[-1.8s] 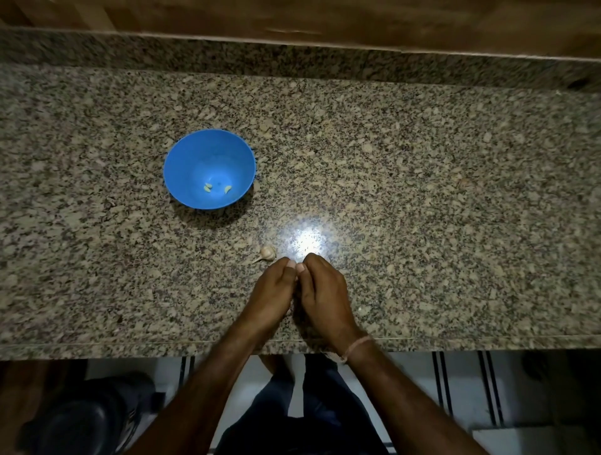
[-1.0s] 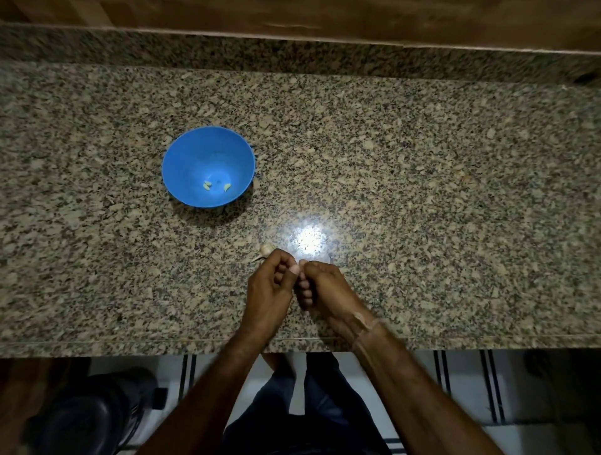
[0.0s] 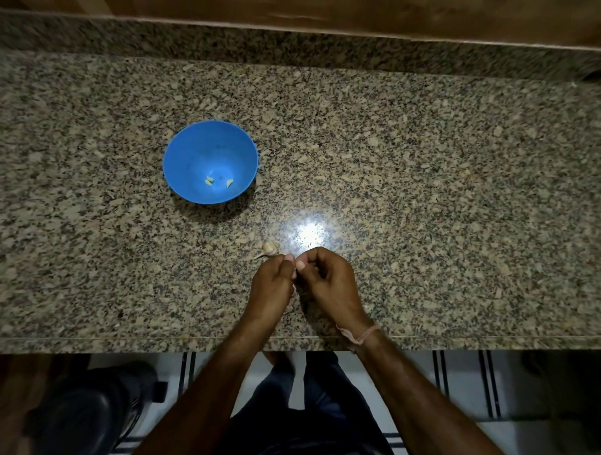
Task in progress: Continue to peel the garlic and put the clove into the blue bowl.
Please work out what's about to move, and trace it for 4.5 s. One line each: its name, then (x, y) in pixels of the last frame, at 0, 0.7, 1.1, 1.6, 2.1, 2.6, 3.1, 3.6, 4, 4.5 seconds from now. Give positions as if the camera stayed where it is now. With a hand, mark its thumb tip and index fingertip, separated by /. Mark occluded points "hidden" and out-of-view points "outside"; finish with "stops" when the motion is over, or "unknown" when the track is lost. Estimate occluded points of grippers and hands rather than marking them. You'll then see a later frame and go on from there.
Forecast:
small garlic clove: (295, 263) (297, 262) (296, 269) (301, 265) (301, 268) (300, 263) (301, 265) (301, 267) (295, 269) (310, 263)
left hand: (289, 254)/(293, 276) (291, 256)/(293, 275) (289, 262)/(295, 280) (294, 265)/(299, 264) (296, 270)/(299, 273) (293, 265)/(299, 259) (297, 265)/(300, 264) (296, 269)/(302, 270) (292, 272)/(298, 276) (306, 266)/(309, 269)
right hand: (299, 263)/(297, 266) (298, 271)/(298, 273) (303, 268)/(300, 273) (306, 263)/(303, 265) (307, 266)/(304, 267) (304, 269)/(299, 266) (303, 267)/(300, 263) (308, 268)/(304, 266) (301, 269)/(298, 268) (311, 258)/(306, 259)

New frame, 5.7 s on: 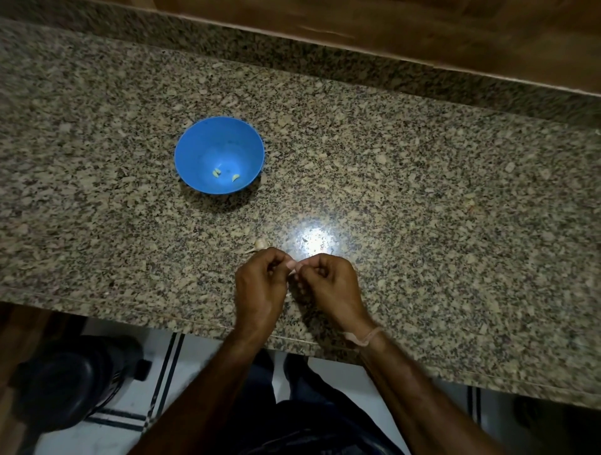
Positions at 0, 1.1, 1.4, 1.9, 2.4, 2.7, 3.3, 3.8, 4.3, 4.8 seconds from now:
small garlic clove: (294, 268) (303, 264) (304, 265) (305, 266) (308, 265) (306, 265) (308, 263) (311, 261) (307, 261) (311, 267)
left hand: (289, 261)/(292, 264) (297, 265)/(300, 259) (298, 268)/(301, 262) (300, 265)/(301, 264) (303, 263)/(304, 264) (300, 267)/(305, 267) (302, 262)/(309, 269) (304, 262)/(310, 255) (300, 261)/(305, 259) (298, 265)/(308, 264)
right hand: (301, 263)/(300, 272) (307, 266)/(307, 262) (309, 267)/(308, 262) (310, 268)/(307, 264) (311, 265)/(311, 260) (310, 267)/(310, 263) (309, 263)/(309, 263) (311, 257)/(308, 263) (310, 262)/(311, 258) (316, 266)/(314, 267)

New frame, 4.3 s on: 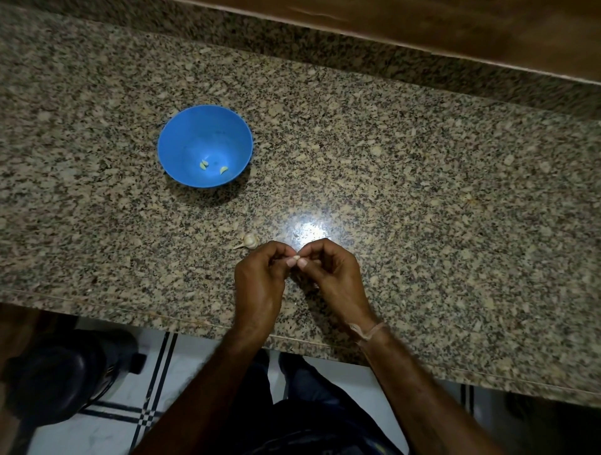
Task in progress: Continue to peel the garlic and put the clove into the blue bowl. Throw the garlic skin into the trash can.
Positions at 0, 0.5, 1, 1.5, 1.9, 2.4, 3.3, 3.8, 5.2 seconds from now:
small garlic clove: (297, 258) (300, 264) (298, 263) (300, 263) (303, 263) (299, 263) (260, 261) hidden hidden
papery garlic skin: hidden hidden hidden hidden hidden hidden (271, 284) (271, 284) (250, 284)
left hand: (289, 258)/(295, 255) (287, 262)/(297, 261) (296, 265)/(299, 263) (298, 262)/(306, 262) (301, 264)/(309, 265) (297, 261)/(296, 264) (257, 261)/(259, 259) (277, 287)/(273, 269) (243, 282)/(252, 285)
right hand: (300, 259)/(301, 255) (305, 262)/(303, 264) (302, 264)/(301, 258) (308, 264)/(303, 255) (313, 260)/(304, 258) (311, 255)/(302, 258) (311, 267)/(302, 257) (309, 282)/(305, 263) (305, 270)/(298, 263)

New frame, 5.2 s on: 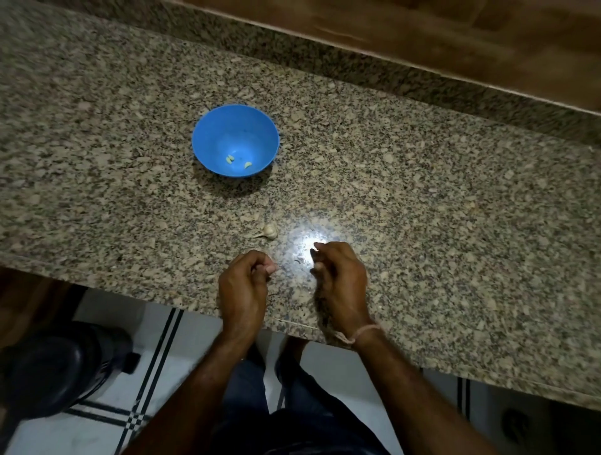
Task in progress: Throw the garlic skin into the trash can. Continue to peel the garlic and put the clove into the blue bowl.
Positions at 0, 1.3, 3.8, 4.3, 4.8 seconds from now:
papery garlic skin: (270, 268) (231, 278) outside hidden hidden
left hand: (263, 266)/(273, 269) (231, 279)/(234, 281) outside outside (172, 291)/(176, 263)
right hand: (322, 259)/(315, 252) (272, 279)/(264, 284) outside outside (207, 280)/(206, 267)

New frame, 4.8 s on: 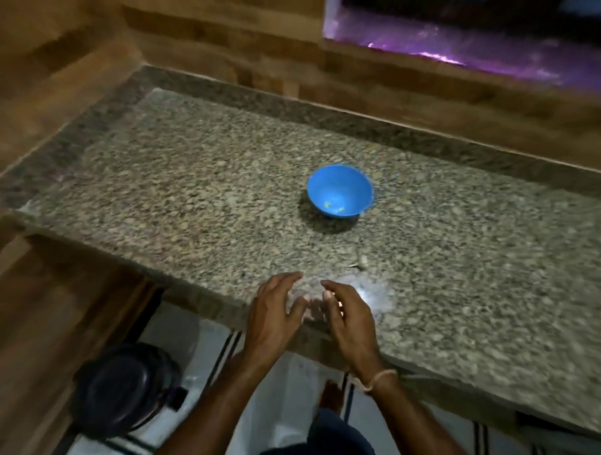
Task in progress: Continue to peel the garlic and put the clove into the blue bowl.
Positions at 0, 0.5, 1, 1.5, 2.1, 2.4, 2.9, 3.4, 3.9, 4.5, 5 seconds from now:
garlic bulb with stem: (362, 262) (362, 262) (362, 262) (373, 258) (388, 253) (397, 257) (405, 264) (404, 270) (400, 272) (395, 268) (395, 270)
small garlic clove: hidden hidden (343, 236) (328, 202) stops
left hand: (305, 296)/(302, 276) (364, 287)/(366, 284) (347, 221)/(349, 222) (370, 251)/(371, 238) (385, 254)/(387, 246) (396, 259)/(396, 249) (403, 264)/(404, 255) (400, 274)/(405, 262) (402, 274)/(396, 266) (399, 271)/(391, 264) (396, 277)/(395, 264)
right hand: (328, 291)/(323, 282) (386, 275)/(386, 263) (373, 268)/(374, 252) (389, 263)/(380, 257) (393, 258)/(394, 247) (403, 263)/(406, 249) (407, 270)/(414, 260) (409, 273)/(415, 267) (407, 277)/(409, 267) (406, 272)/(404, 261) (406, 269)/(399, 258)

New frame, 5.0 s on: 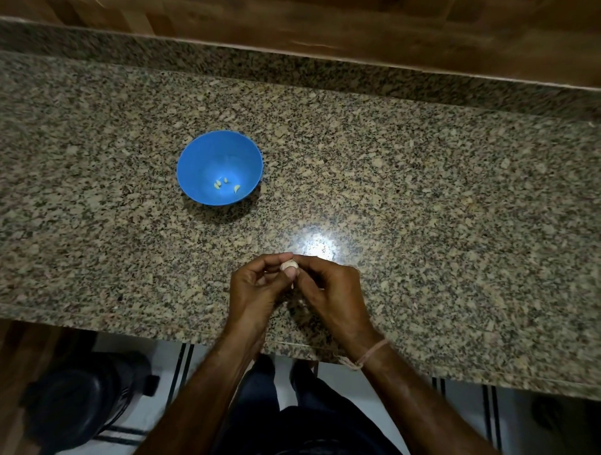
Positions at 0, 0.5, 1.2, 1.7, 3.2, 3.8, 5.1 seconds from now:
garlic bulb with stem: (289, 267) (291, 271) (280, 271) (275, 271) (269, 249) stops
unpeeled garlic clove: hidden hidden hidden hidden (305, 273) (293, 279) (290, 288)
left hand: (293, 274)/(291, 259) (295, 274)/(294, 261) (284, 273)/(283, 262) (276, 272)/(276, 262) (285, 276)/(269, 257) (282, 287)/(273, 258) (284, 301)/(269, 252)
right hand: (297, 268)/(290, 254) (298, 269)/(291, 261) (289, 271)/(281, 263) (280, 268)/(272, 263) (309, 271)/(308, 271) (298, 280)/(296, 279) (296, 286)/(291, 289)

